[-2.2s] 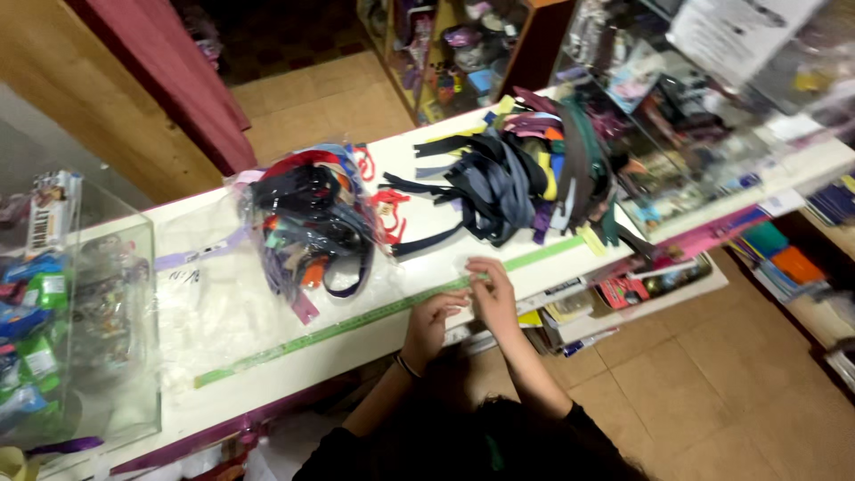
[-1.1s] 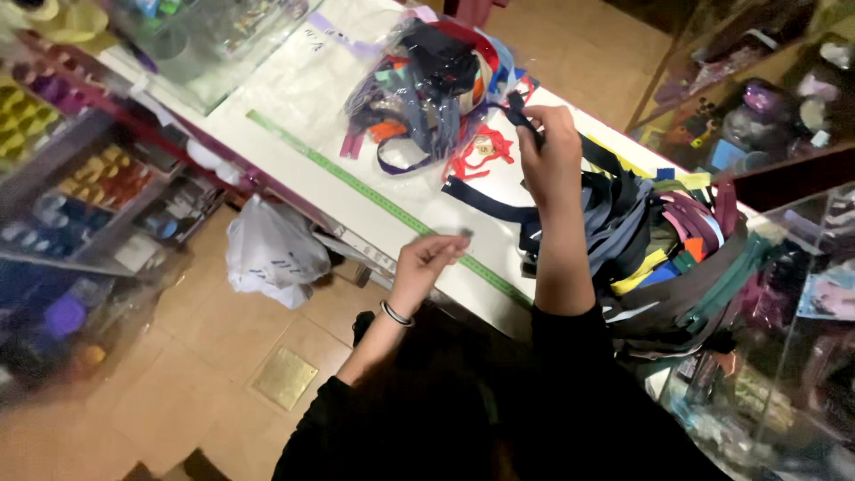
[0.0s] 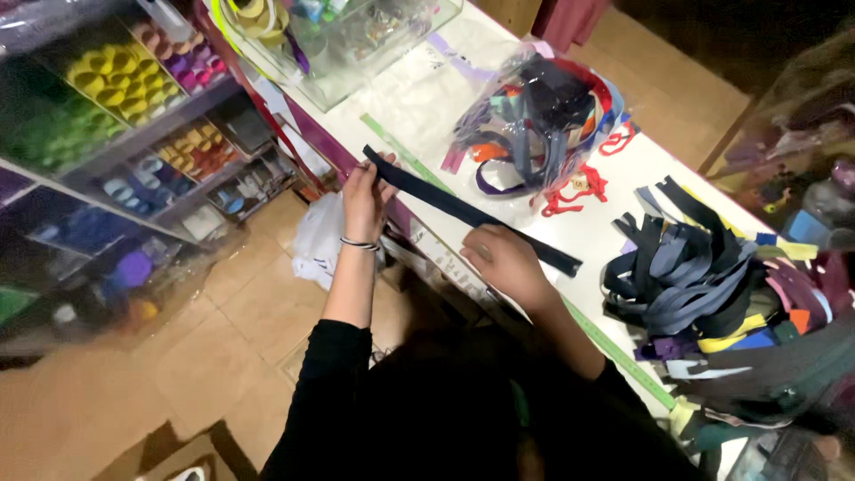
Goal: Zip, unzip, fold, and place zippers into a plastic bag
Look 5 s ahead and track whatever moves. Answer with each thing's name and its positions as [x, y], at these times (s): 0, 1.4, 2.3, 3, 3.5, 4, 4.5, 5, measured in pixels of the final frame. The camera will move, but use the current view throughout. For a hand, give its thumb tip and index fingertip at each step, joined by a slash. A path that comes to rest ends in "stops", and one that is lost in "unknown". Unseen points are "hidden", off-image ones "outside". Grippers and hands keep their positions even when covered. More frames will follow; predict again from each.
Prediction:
dark navy zipper: [468, 212] [510, 245] [446, 188] [445, 195] [432, 187] stops
left hand: [376, 166]/[379, 158] [408, 180]/[414, 191] [430, 170]/[415, 142] [437, 184]/[436, 179] [352, 127]/[354, 127] [350, 141]/[371, 127] [366, 124]/[379, 124] [362, 122]/[374, 122]
right hand: [469, 245]/[466, 246] [420, 197]/[416, 205] [492, 227]/[497, 238] [487, 246]/[497, 246] [511, 249]/[508, 244] [516, 264]/[516, 260] stops

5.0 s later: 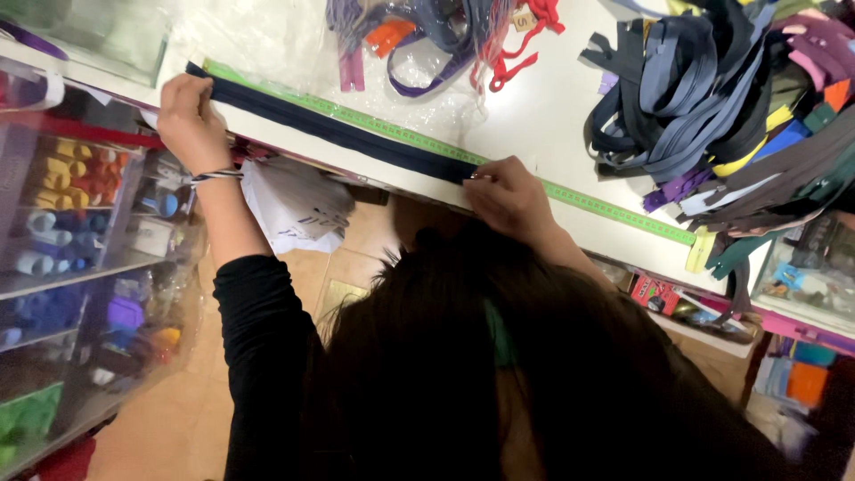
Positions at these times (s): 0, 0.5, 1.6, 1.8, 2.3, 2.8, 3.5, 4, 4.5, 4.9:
dark navy zipper: [334, 131] [365, 69] outside outside outside outside outside outside outside outside
clear plastic bag of zippers: [421, 40] [421, 40] outside outside outside outside outside outside outside outside
left hand: [194, 88]/[208, 80] [274, 133]/[279, 124] [363, 120]/[366, 98] [365, 122]/[367, 102] [347, 116]/[307, 116] [286, 108]/[290, 113] [414, 93]/[394, 41] [460, 133]/[474, 121] [479, 167]/[487, 136] [602, 227]/[627, 193]
right hand: [470, 188]/[474, 186] [418, 177]/[421, 174] outside outside outside outside outside outside [374, 60]/outside [481, 160]/[490, 132]

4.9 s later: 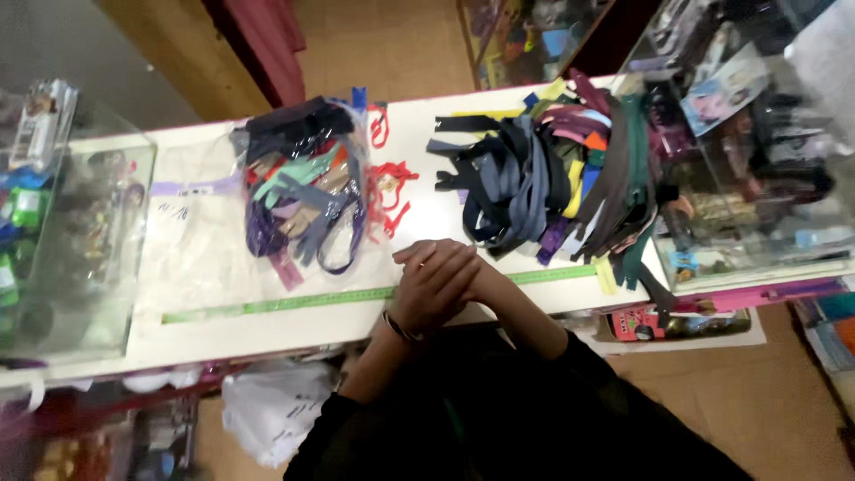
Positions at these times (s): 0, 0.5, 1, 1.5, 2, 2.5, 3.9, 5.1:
blue-grey zipper: [514, 184] [514, 184] [514, 184] [529, 187] [490, 194] [505, 166] [332, 322] [414, 288]
left hand: [472, 287]/[476, 257] [554, 288]/[551, 263] [492, 223]/[488, 207] [477, 237]/[474, 223] [485, 244]/[480, 215] [464, 245]/[463, 230] [257, 342]/[255, 334] [302, 317]/[311, 313]
right hand: [402, 281]/[399, 259] [457, 232]/[449, 225] [508, 209]/[510, 192] [523, 215]/[548, 179] [482, 210]/[476, 196] [517, 140]/[529, 129] [381, 293]/[399, 293] [316, 322]/[328, 320]

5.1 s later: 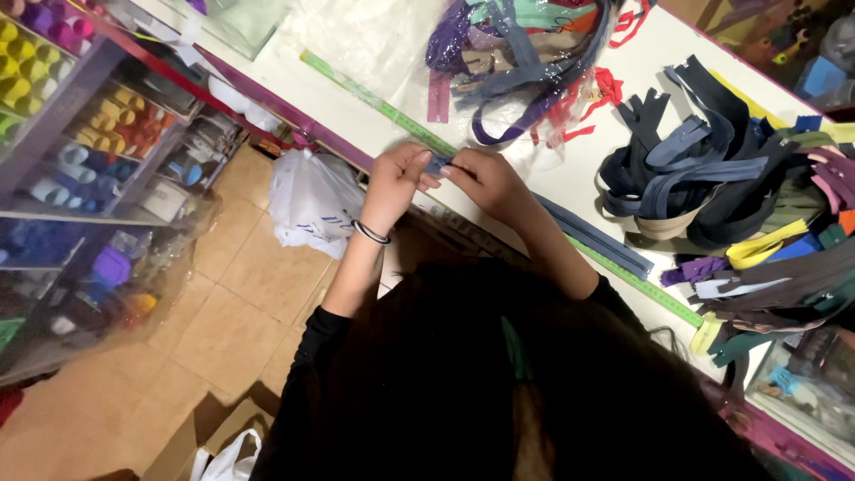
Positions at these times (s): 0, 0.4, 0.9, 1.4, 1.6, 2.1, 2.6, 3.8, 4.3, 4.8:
blue-grey zipper: [548, 210] [542, 209] [553, 213] [546, 206] [523, 199] [469, 159] [454, 154] [419, 149] [421, 142] [420, 139]
left hand: [432, 154]/[438, 157] [417, 159]/[422, 160] [354, 127]/[365, 133] [486, 189]/[492, 171] [470, 173]/[472, 174] [423, 135]/[428, 130] [474, 174]/[479, 171] [311, 101]/[319, 93] [314, 80]/[321, 71] [313, 80]/[320, 69]
right hand: [447, 170]/[455, 177] [437, 178]/[443, 185] [515, 196]/[523, 205] [505, 187]/[506, 198] [488, 190]/[492, 199] [502, 186]/[505, 192] [484, 200]/[482, 178] [522, 217]/[521, 214] [529, 218]/[529, 215] [527, 231]/[525, 223]

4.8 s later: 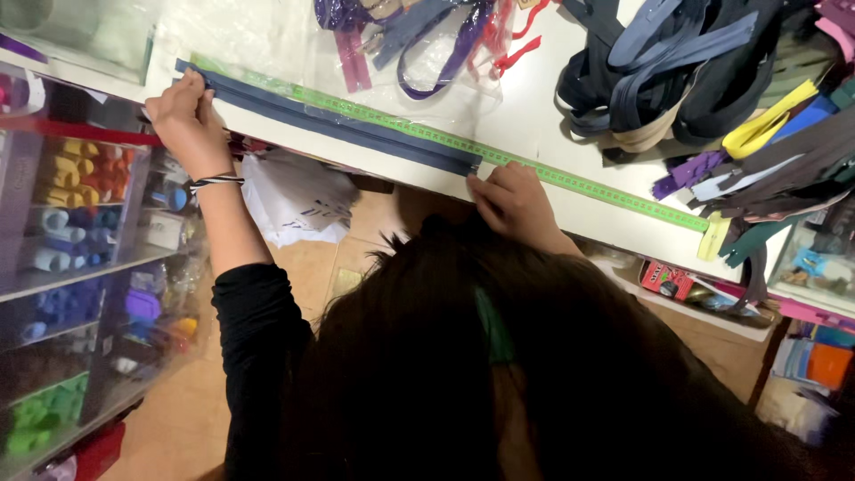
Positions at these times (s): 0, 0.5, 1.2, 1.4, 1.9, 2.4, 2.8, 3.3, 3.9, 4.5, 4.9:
blue-grey zipper: [331, 123] [313, 124] [361, 133] [375, 133] [393, 37] outside hidden hidden hidden hidden hidden
blue-grey zipper: [688, 49] [688, 49] [688, 49] [688, 49] [688, 49] [688, 49] [688, 49] [688, 49] [579, 78] [444, 116] [372, 135]
clear plastic bag of zippers: [407, 37] [407, 37] [407, 37] [407, 37] outside outside outside outside stops
left hand: [201, 90]/[200, 76] [204, 95]/[199, 83] [322, 179]/[321, 177] [348, 179]/[358, 171] [348, 138]/[332, 103] [357, 142]/[356, 123] [371, 139]/[372, 133] [553, 163]/[560, 164] [544, 95]/[552, 80] [379, 95]/[372, 100] [211, 141]/[198, 132]
right hand: [475, 191]/[470, 184] [429, 194]/[427, 163] [378, 198]/[382, 195] [374, 175]/[379, 164] [373, 68]/[380, 69] outside [368, 92]/[348, 48] [598, 126]/[639, 113] [550, 127]/[562, 129] [532, 177]/[527, 167] [525, 151]/[527, 130]

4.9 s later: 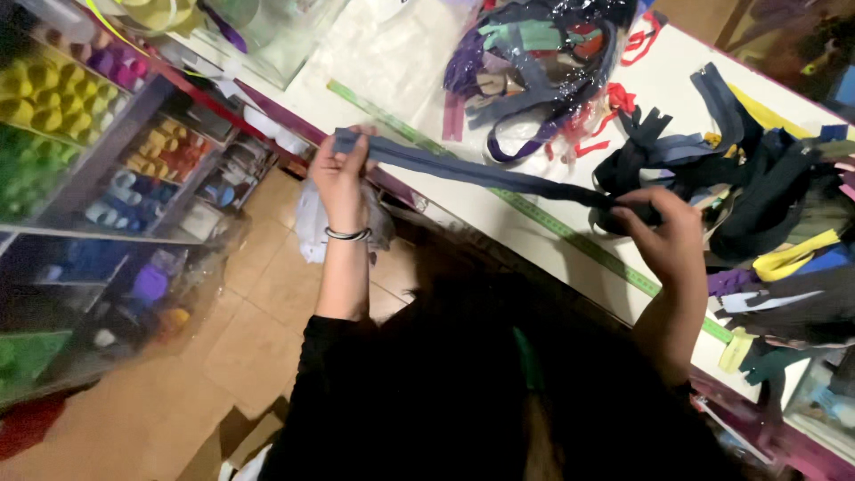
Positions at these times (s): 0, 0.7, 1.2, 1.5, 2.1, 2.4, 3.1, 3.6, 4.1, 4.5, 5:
blue-grey zipper: [474, 174] [465, 216] [462, 185] [434, 175] [514, 204] [523, 208] [461, 175] [459, 173] [454, 185] [458, 191] [446, 189]
left hand: [363, 137]/[356, 128] [453, 187]/[434, 201] [374, 146]/[361, 163] [340, 133]/[355, 125] [394, 149]/[413, 142] [411, 153]/[414, 142] [372, 117]/[384, 117] [442, 157]/[423, 136] [508, 211]/[497, 191] [493, 197]/[485, 196] [363, 144]/[360, 154]
right hand: [606, 217]/[611, 201] [462, 197]/[467, 164] [559, 225]/[563, 199] [507, 213]/[508, 203] [405, 161]/[404, 178] [417, 171]/[415, 180] [552, 232]/[555, 241] [516, 220]/[522, 217] [501, 226]/[515, 203] [495, 222]/[508, 211] [537, 238]/[546, 234]

